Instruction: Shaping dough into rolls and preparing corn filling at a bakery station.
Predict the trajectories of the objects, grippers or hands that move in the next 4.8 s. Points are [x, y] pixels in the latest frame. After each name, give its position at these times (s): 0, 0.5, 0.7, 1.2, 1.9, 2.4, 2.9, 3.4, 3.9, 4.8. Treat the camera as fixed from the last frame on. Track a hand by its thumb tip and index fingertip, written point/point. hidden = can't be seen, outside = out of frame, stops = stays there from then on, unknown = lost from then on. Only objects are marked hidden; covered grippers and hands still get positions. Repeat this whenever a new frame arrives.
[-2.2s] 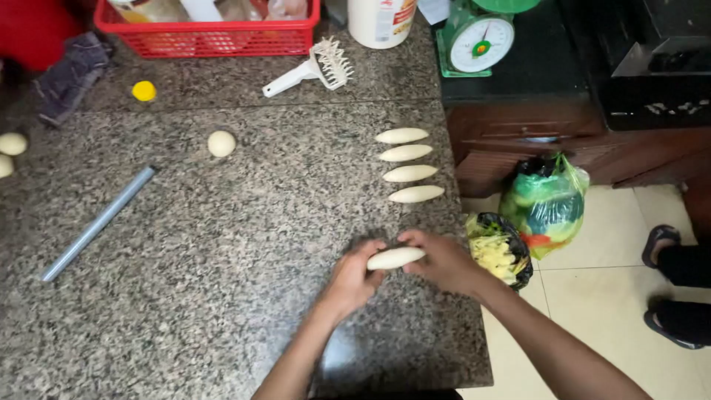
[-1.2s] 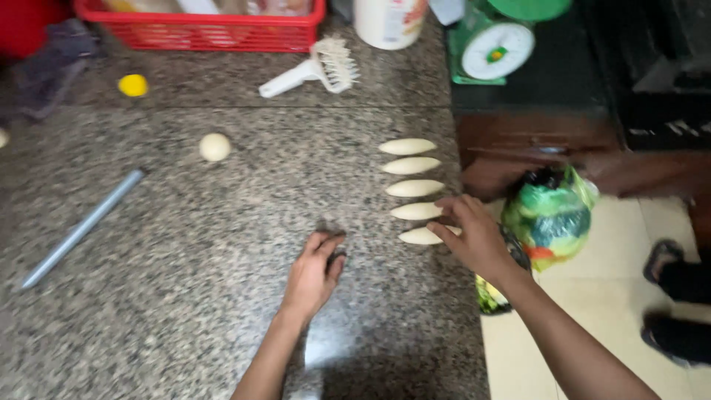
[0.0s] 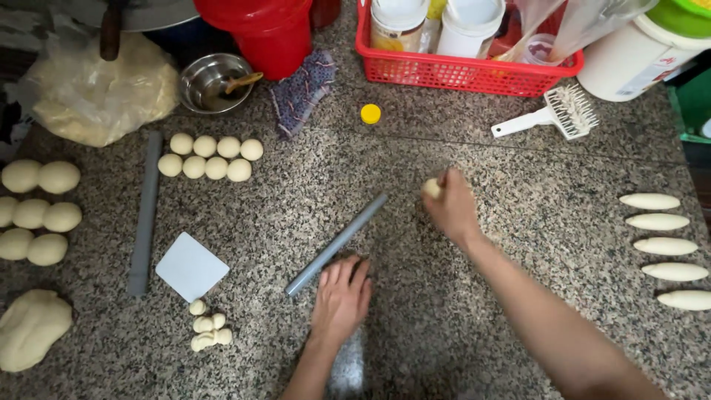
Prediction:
piece of dough: [433, 189] [391, 262] [394, 270] [385, 271] [422, 220] [407, 268] stops
blue-gray rolling pin: [337, 244] [337, 244] [337, 244] [337, 244] [337, 244] [334, 245] [390, 254] [396, 262] [400, 308] [404, 308]
left hand: [366, 281]/[364, 262] [369, 235]/[386, 248] [379, 243]/[386, 251] [363, 242]/[380, 252] [423, 258]/[431, 234] [326, 262]/[315, 242] [389, 261]/[388, 234] [390, 233]/[380, 206] [377, 324]/[389, 290] [392, 314]/[387, 284]
right hand: [420, 196]/[435, 185] [390, 271]/[390, 250] [396, 280]/[394, 268] [387, 279]/[387, 271] [463, 224]/[446, 212] [454, 261]/[449, 252] [434, 263]/[429, 250] [422, 231]/[433, 213] [435, 312]/[444, 279] [433, 307]/[442, 274]

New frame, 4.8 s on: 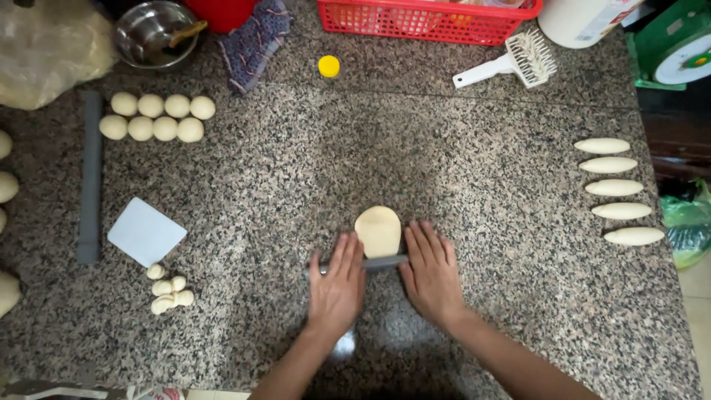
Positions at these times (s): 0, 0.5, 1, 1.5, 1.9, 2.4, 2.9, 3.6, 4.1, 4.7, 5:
piece of dough: [378, 232] [381, 234] [381, 218] [378, 215] [377, 221] [378, 224] [381, 225] [378, 234] [384, 231] [381, 239] [381, 241]
blue-gray rolling pin: [372, 263] [313, 205] [311, 198] stops
left hand: [362, 270]/[357, 242] [299, 232]/[308, 198] [376, 249]/[375, 221] [375, 246]/[372, 216] [371, 250]/[371, 224] [375, 257]/[372, 226] [377, 263]/[376, 232] [374, 261]/[371, 240] [379, 267]/[377, 240] [379, 278]/[377, 250] [380, 278]/[378, 249]
right hand: [402, 261]/[411, 229] [396, 239]/[397, 208] [387, 251]/[384, 221] [383, 244]/[380, 221] [386, 247]/[382, 225] [386, 256]/[384, 230] [388, 264]/[385, 234] [395, 269]/[386, 241] [392, 272]/[389, 242] [392, 280]/[387, 250] [399, 282]/[391, 252]

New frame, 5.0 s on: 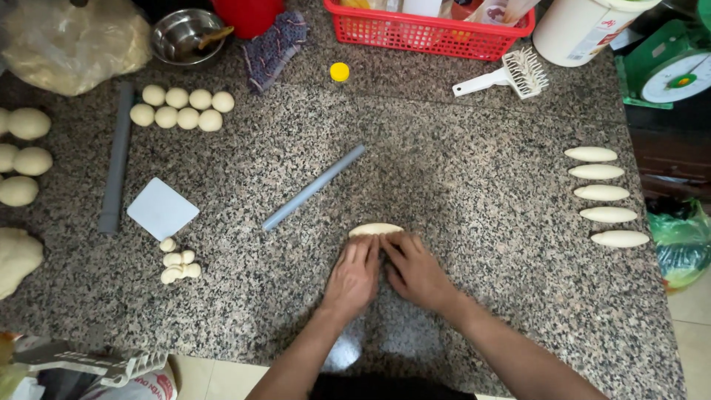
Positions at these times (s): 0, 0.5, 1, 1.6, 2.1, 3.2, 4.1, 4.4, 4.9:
piece of dough: [375, 231] [375, 237] [377, 247] [386, 248] hidden hidden [383, 282] [381, 243] [383, 302]
left hand: [372, 264]/[372, 236] [373, 268]/[371, 243] [370, 279]/[372, 266] [377, 246]/[375, 208] [380, 305]/[373, 269] [385, 216]/[384, 193] [389, 292]/[386, 254] [390, 203]/[382, 185] [370, 325]/[365, 273]
right hand: [391, 269]/[384, 239] [389, 270]/[384, 244] [392, 280]/[385, 259] [392, 250]/[392, 221] [376, 302]/[383, 269] [386, 217]/[391, 198] [387, 286]/[391, 257] [392, 205]/[404, 189] [393, 329]/[396, 273]

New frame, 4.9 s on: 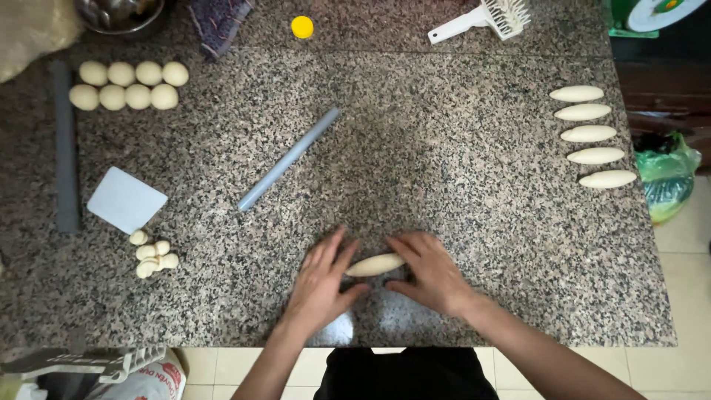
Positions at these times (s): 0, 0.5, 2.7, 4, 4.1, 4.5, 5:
piece of dough: [375, 264] [464, 265] hidden hidden hidden hidden hidden
blue-gray rolling pin: [289, 159] [289, 159] [289, 159] [289, 159] [289, 159] [289, 159] [266, 141]
left hand: [365, 288]/[355, 237] [451, 275]/[448, 251] unknown
right hand: [388, 288]/[387, 234] [464, 275]/[459, 250] [332, 250]/[337, 243] [305, 71]/[289, 73] [306, 72]/[297, 74] [306, 93]/[300, 95] [298, 122]/[296, 114]

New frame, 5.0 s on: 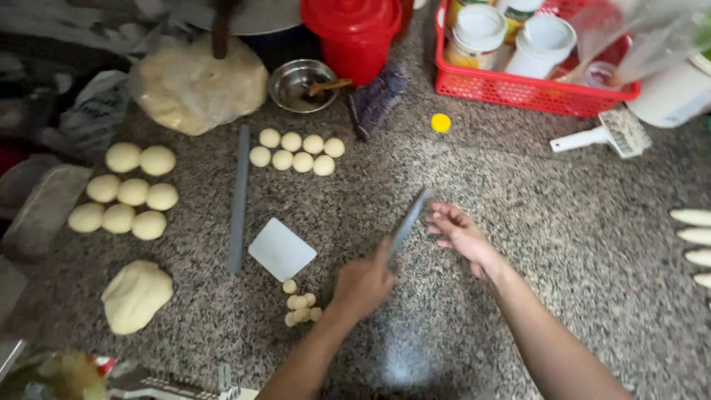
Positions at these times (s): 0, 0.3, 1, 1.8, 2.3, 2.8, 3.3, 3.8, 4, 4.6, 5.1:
blue-gray rolling pin: [404, 228] [277, 224] [211, 231] [214, 237] stops
green bowl of corn kernels: outside outside outside outside outside outside outside outside outside [409, 247] [418, 268]
piece of corn cob: hidden hidden hidden hidden hidden hidden outside outside [703, 59] [416, 274] [417, 301]
left hand: [385, 272]/[387, 236] [284, 275]/[266, 251] [216, 253]/[196, 232] [268, 245]/[242, 219] [378, 266]/[384, 225] [452, 217]/[447, 180] [482, 190]/[477, 161] [424, 221]/[413, 201] [413, 223]/[399, 206] [364, 277]/[344, 248] [379, 287]/[350, 256]
right hand: [437, 216]/[430, 208] [417, 211]/[411, 207] [414, 195]/[410, 190] [366, 188]/[355, 181] [405, 180]/[370, 185] [635, 107]/[602, 113] outside outside outside [443, 264]/[440, 258] [420, 322]/[421, 288]

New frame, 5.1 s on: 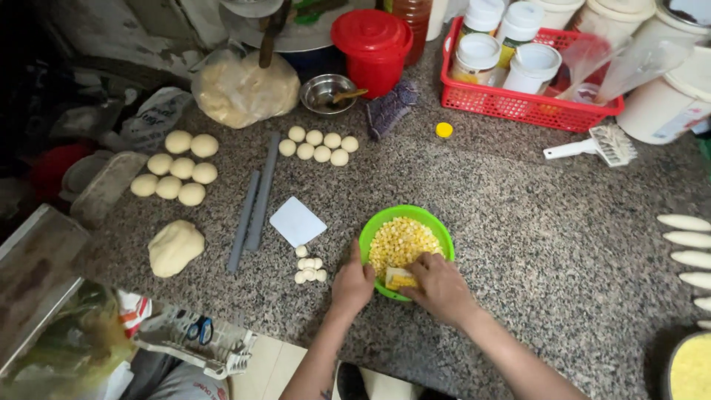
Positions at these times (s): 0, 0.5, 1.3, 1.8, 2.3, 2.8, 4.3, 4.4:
green bowl of corn kernels: [407, 251] [426, 277] [425, 261] [403, 263] [406, 273] stops
piece of corn cob: [402, 279] [423, 259] [425, 243] [405, 240] [394, 250] [396, 251] [403, 252] [402, 254]
left hand: [372, 266]/[350, 238] [383, 290]/[363, 257] [381, 246]/[378, 222] [358, 257]/[350, 234] [396, 256]/[391, 245] [397, 266]/[384, 247] [409, 267]/[398, 252] [408, 267]/[398, 252]
right hand: [402, 292]/[407, 267] [436, 255]/[426, 251] [425, 257]/[425, 231] [418, 229]/[411, 230] [407, 229]/[384, 234] [403, 242]/[394, 233] stops

